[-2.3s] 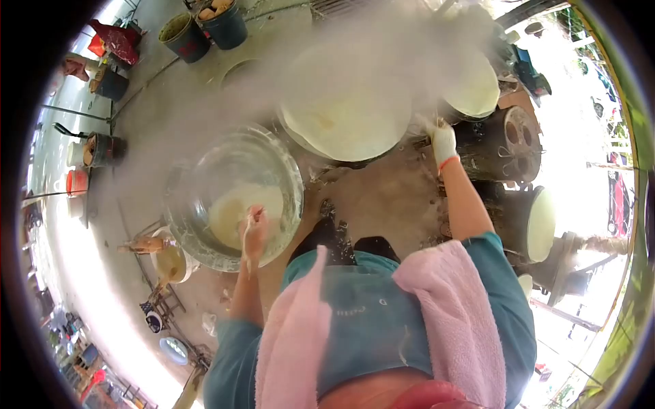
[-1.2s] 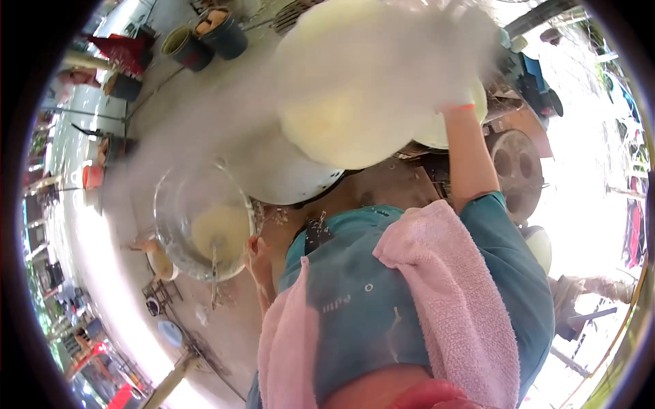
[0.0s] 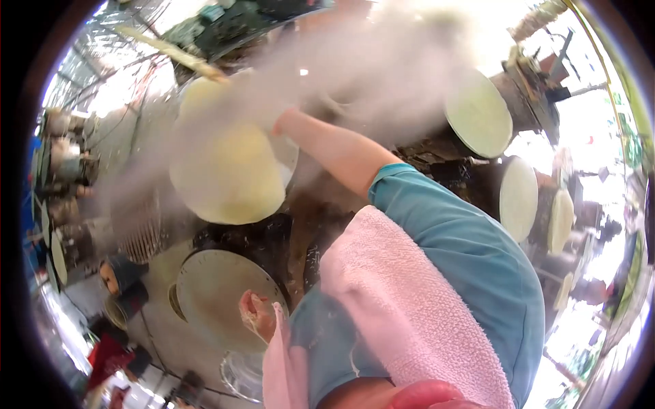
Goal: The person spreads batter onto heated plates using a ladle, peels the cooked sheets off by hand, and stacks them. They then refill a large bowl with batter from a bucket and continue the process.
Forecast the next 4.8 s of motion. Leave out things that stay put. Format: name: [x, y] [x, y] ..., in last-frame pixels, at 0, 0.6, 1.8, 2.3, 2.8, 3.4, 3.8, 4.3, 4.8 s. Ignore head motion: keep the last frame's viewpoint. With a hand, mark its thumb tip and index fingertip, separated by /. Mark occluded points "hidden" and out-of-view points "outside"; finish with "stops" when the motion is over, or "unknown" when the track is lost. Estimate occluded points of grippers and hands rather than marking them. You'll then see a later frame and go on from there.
long wooden spatula: [184, 58] hidden hidden [524, 115] [556, 93] [607, 207] [567, 209] [510, 241] [350, 295]
thin round pale yellow cooked sheet: [225, 158] [500, 95] [486, 113] [490, 112] [530, 99] [580, 221] [574, 225] [571, 232] hidden
left hand: [254, 296]/[249, 291] [341, 193]/[337, 188] [439, 130]/[436, 126] [428, 131]/[425, 128] [420, 129]/[418, 127] [466, 154]/[464, 150] [486, 214]/[482, 209] [448, 286]/[442, 283] [325, 374]/[321, 379]
right hand: [237, 107]/[240, 86] [517, 86]/[519, 80] [512, 122]/[516, 120] [517, 119]/[520, 111] [548, 93]/[549, 83] [606, 208]/[607, 205] [569, 212]/[570, 209] [557, 209]/[560, 206] [409, 307]/[403, 297]

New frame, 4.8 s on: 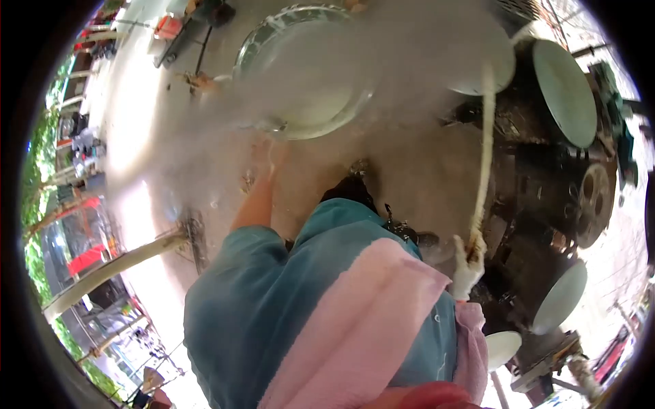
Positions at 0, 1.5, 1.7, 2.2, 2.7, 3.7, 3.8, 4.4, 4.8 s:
metal ladle: hidden [293, 115] [290, 109] [336, 98] [321, 118] [119, 40] [160, 13] outside [471, 16]
long wooden spatula: [485, 164] [317, 114] [309, 114] [347, 107] [329, 141] [396, 69] [381, 80] [507, 85] [522, 58]
left hand: [272, 145]/[262, 139] [274, 110]/[273, 117] [288, 100]/[288, 109] [320, 113]/[319, 116] [318, 130]/[318, 136] [119, 68]/[145, 53] [167, 50]/[188, 45] outside [478, 30]/[471, 31]
right hand: [459, 241]/[473, 231] [321, 120]/[322, 126] [318, 123]/[321, 128] [348, 126]/[356, 134] [334, 157]/[335, 159] [347, 217]/[361, 177] [357, 184]/[371, 153] [479, 152]/[490, 141] [526, 93]/[528, 85]

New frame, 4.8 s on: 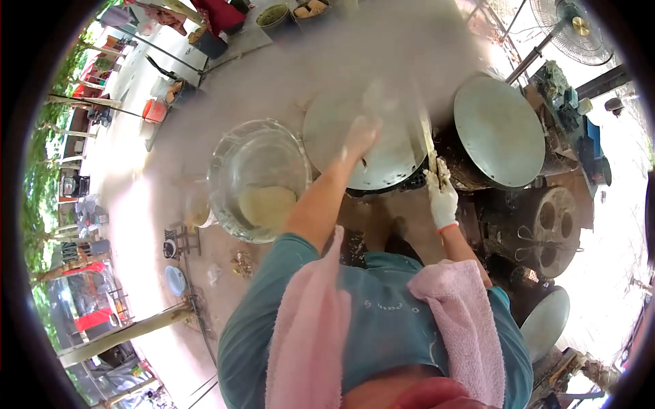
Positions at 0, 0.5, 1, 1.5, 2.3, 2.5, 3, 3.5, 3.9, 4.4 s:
metal ladle: [375, 110] [303, 51] [288, 138] [272, 165] [287, 201] [284, 200] [286, 190] [310, 176] [335, 192] [237, 241]
long wooden spatula: [428, 138] [411, 140] [388, 143] [397, 132] [403, 121] [403, 117] [397, 129] [400, 135] [392, 167] [366, 186]
left hand: [382, 125]/[378, 126] [308, 95]/[303, 89] [292, 177]/[290, 161] [288, 194]/[284, 187] [294, 226]/[295, 224] [302, 221]/[299, 217] [297, 202]/[295, 204] [308, 201]/[302, 200] [328, 222]/[329, 217] [246, 248]/[249, 244]
right hand: [434, 176]/[438, 164] [408, 171]/[418, 173] [387, 168]/[390, 168] [412, 152]/[412, 145] [420, 131]/[412, 125] [416, 123]/[413, 121] [414, 131]/[409, 132] [416, 138]/[411, 140] [401, 195]/[397, 191] [360, 190]/[368, 192]

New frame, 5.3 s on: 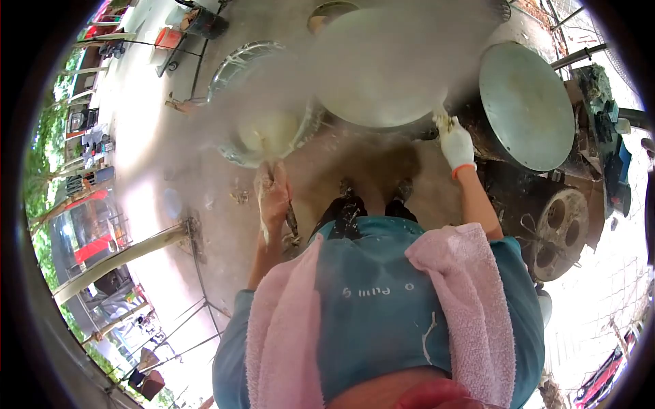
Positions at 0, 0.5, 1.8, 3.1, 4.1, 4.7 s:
metal ladle: [268, 151] [273, 148] [358, 60] [540, 72] [533, 50] [456, 60]
long wooden spatula: [440, 115] [462, 82] [417, 114] [549, 178] [554, 131] [558, 135]
left hand: [282, 162]/[284, 170] [290, 170]/[291, 176] [354, 50]/[348, 62] [545, 78]/[538, 90] [529, 69]/[521, 75] [449, 107]/[452, 93]
right hand: [441, 120]/[446, 121] [452, 82]/[462, 77] [423, 146]/[427, 136] [537, 193]/[542, 186] [550, 153]/[547, 155] [556, 154]/[552, 151]

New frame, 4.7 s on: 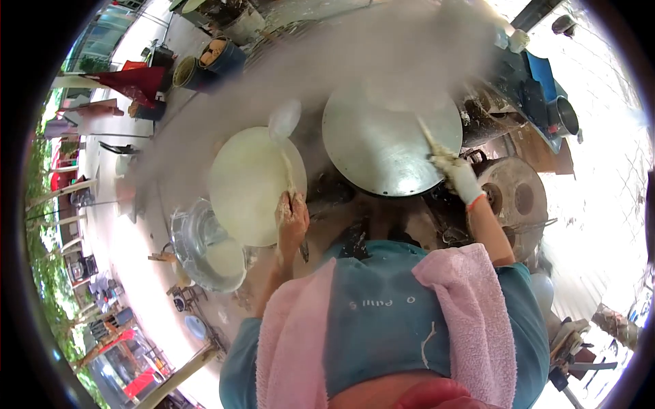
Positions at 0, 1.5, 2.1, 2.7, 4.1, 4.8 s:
metal ladle: [287, 164] [313, 145] [362, 210] [260, 203] [299, 218] [315, 221]
long wooden spatula: [430, 138] [451, 129] [439, 186] [398, 196] [481, 145] [460, 184]
left hand: [303, 208]/[298, 195] [314, 170]/[308, 172] [348, 234]/[344, 232] [263, 238]/[264, 228] [312, 257]/[312, 262] [325, 251]/[328, 252]
right hand: [435, 162]/[434, 158] [460, 139]/[451, 125] [441, 221]/[434, 211] [390, 199]/[391, 201] [452, 120]/[460, 114] [460, 197]/[458, 192]

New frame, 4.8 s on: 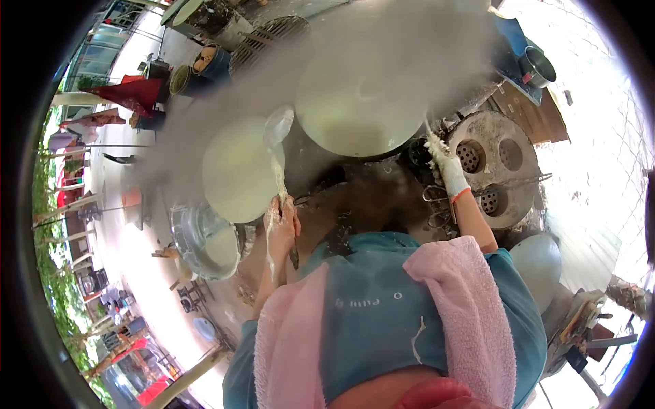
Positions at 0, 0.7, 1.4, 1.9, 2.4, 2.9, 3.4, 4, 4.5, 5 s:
metal ladle: [278, 172] [347, 99] [332, 126] [277, 153] [193, 255] [238, 241] [219, 274] [134, 291] [209, 293] [458, 369]
long wooden spatula: [430, 135] [423, 151] [402, 154] [374, 151] [286, 207] [214, 267] [213, 309] [206, 318] [343, 329] [441, 366]
left hand: [288, 199]/[294, 203] [354, 94]/[351, 106] [337, 136]/[341, 139] [269, 171]/[281, 170] [190, 260]/[195, 260] [229, 246]/[230, 244] [224, 280]/[225, 279] [138, 294]/[141, 292] [199, 299]/[209, 303] [449, 366]/[441, 368]
right hand: [432, 147]/[430, 144] [419, 176]/[420, 168] [402, 176]/[403, 165] [393, 179]/[394, 169] [301, 249]/[302, 236] [214, 271]/[218, 272] [220, 319]/[224, 320] [236, 347]/[238, 342] [318, 355]/[335, 351] [405, 374]/[415, 374]

